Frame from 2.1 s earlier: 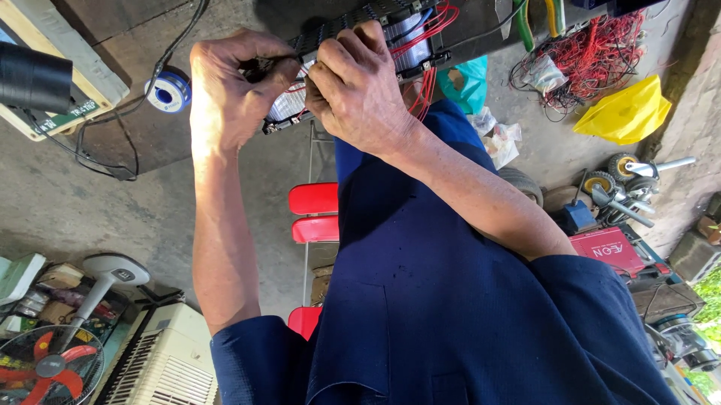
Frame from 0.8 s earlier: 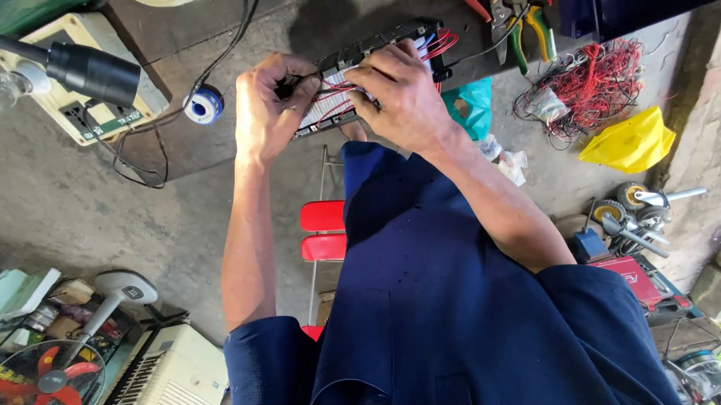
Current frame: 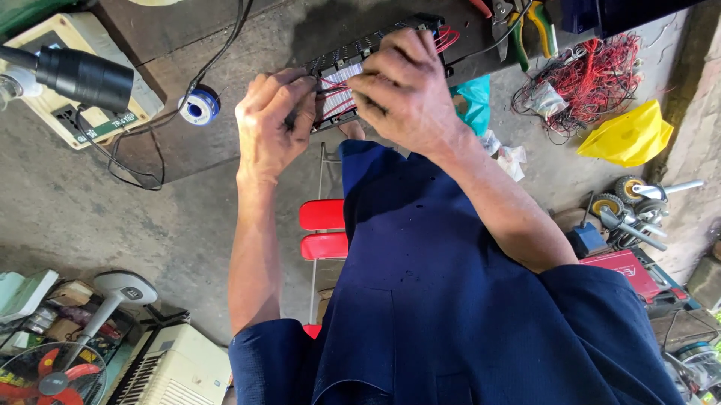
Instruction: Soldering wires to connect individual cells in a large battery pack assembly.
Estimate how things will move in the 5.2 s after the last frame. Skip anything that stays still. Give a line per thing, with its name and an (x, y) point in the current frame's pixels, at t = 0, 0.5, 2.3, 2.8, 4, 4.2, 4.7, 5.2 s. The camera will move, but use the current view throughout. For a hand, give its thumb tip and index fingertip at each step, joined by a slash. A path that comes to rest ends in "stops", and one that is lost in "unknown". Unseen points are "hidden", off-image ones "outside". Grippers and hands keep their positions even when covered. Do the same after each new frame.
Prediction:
blue and white solder spool: (199, 107) (199, 107) (199, 107) (199, 107) (306, 193) (309, 197) (316, 206) (269, 163)
blue-handled soldering iron: hidden hidden hidden hidden (373, 195) (381, 183) (386, 185) (419, 151)
left hand: (307, 89)/(313, 84) (312, 80)/(319, 75) (217, 192)/(213, 190) (131, 121)/(133, 114) (321, 176)/(323, 182) (326, 175)/(330, 188) (330, 193)/(324, 191) (284, 139)/(279, 145)

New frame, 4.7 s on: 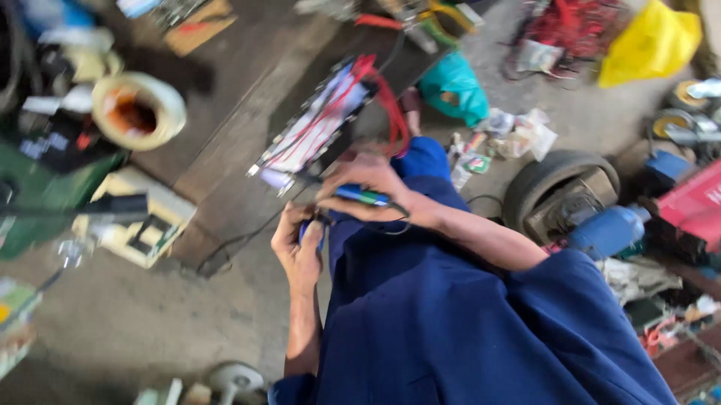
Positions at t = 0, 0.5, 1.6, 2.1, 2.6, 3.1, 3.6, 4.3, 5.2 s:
blue and white solder spool: (309, 234) (259, 214) (264, 195) (264, 194) (266, 193) (266, 190) stops
blue-handled soldering iron: (344, 191) (366, 153) (343, 144) (335, 150) stops
left hand: (316, 219)/(314, 219) (264, 191)/(262, 197) (265, 176)/(264, 179) (264, 172)/(264, 178) (265, 171)/(265, 175) (265, 170)/(266, 175) stops
right hand: (322, 202)/(319, 194) (351, 145)/(339, 139) (328, 155)/(330, 139) (325, 150)/(327, 136) (325, 155)/(327, 138) (323, 157)/(325, 138) (324, 156)/(327, 136) (322, 154)/(323, 138) (319, 161)/(326, 141)

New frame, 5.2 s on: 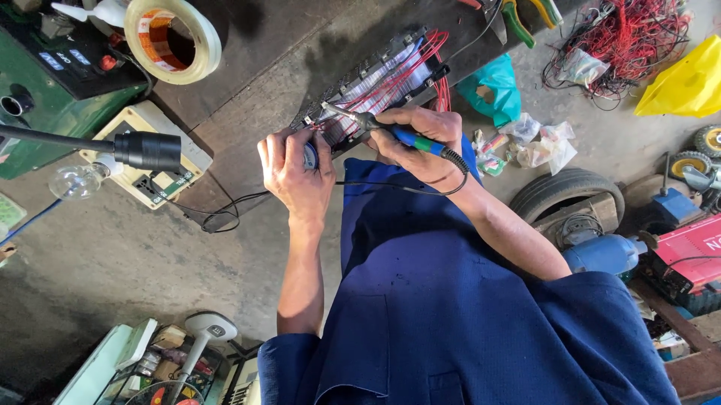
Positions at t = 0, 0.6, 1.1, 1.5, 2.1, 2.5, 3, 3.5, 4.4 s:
blue and white solder spool: (310, 155) (298, 170) (295, 232) (267, 242) (265, 150) (259, 154) stops
blue-handled soldering iron: (391, 130) (403, 133) (387, 130) (347, 142) (399, 172) (493, 169) (624, 127) (624, 95) (504, 92)
metal tweezers: hidden hidden hidden hidden hidden outside outside outside (339, 154)
left hand: (311, 132)/(311, 138) (303, 147)/(299, 152) (307, 219)/(305, 223) (277, 225)/(281, 227) (275, 146)/(256, 144) (334, 130)/(331, 131) outside outside (357, 143)/(348, 137)
right hand: (367, 138)/(380, 118) (377, 131)/(384, 117) (386, 150)/(373, 140) (342, 158)/(329, 143) (380, 161)/(375, 155) (478, 180)/(465, 165) (577, 151)/(603, 143) (589, 121)/(604, 119) (485, 135)/(485, 121)

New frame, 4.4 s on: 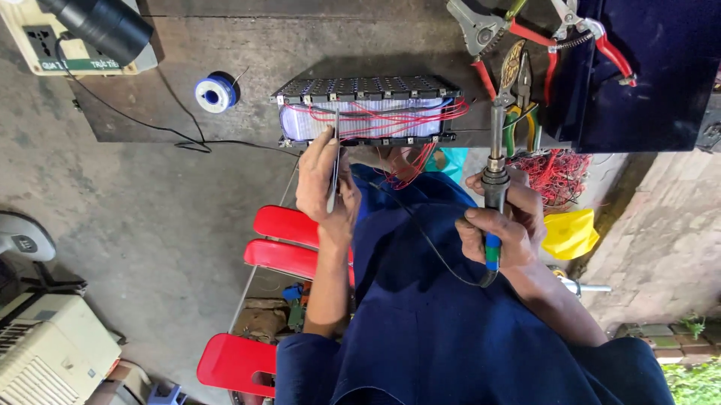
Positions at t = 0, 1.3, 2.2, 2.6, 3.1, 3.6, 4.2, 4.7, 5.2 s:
blue-handled soldering iron: (495, 191) (489, 175) (487, 174) (463, 168) (433, 151) (430, 153) (429, 149) (419, 144) (423, 145)
metal tweezers: (335, 163) (329, 154) (332, 148) (328, 144) (321, 142) (324, 139) (299, 137) stops
left hand: (344, 154)/(338, 142) (331, 145)/(342, 128) (322, 141)/(342, 121) (321, 133)/(340, 122) (324, 133)/(335, 126) (325, 134)/(329, 125) (306, 136)/(302, 125) (310, 138)/(307, 130) (307, 141)/(304, 131)
right hand: (459, 215)/(468, 205) (462, 202)/(467, 191) (460, 198)/(462, 190) (449, 202)/(440, 182) (430, 187)/(414, 154) (425, 188)/(409, 158) (430, 184)/(411, 157) (419, 182)/(403, 154) (424, 181)/(406, 155)

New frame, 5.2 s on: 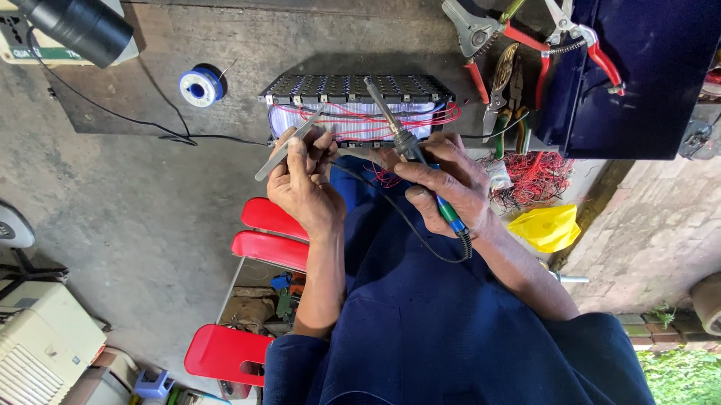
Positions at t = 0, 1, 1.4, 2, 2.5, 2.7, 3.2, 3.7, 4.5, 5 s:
blue-handled soldering iron: (413, 154) (420, 152) (421, 149) (423, 149) (424, 148) (420, 152) (403, 130) (398, 129) stops
right hand: (413, 190)/(396, 164) (417, 189)/(401, 167) (422, 187)/(404, 166) (422, 186)/(403, 166) (421, 186)/(402, 164) (420, 185)/(408, 149) (384, 129)/(387, 115) (379, 125)/(384, 105) (372, 141)/(379, 112) (372, 142)/(379, 114)

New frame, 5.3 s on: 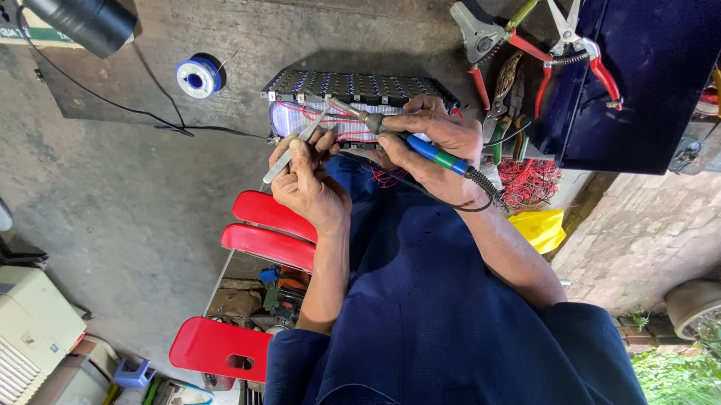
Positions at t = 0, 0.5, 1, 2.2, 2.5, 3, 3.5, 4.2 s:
right hand: (392, 139)/(384, 123) (386, 139)/(394, 114) (382, 139)/(393, 112) (387, 135)/(395, 115) (382, 141)/(391, 115) (375, 143)/(383, 116) stops

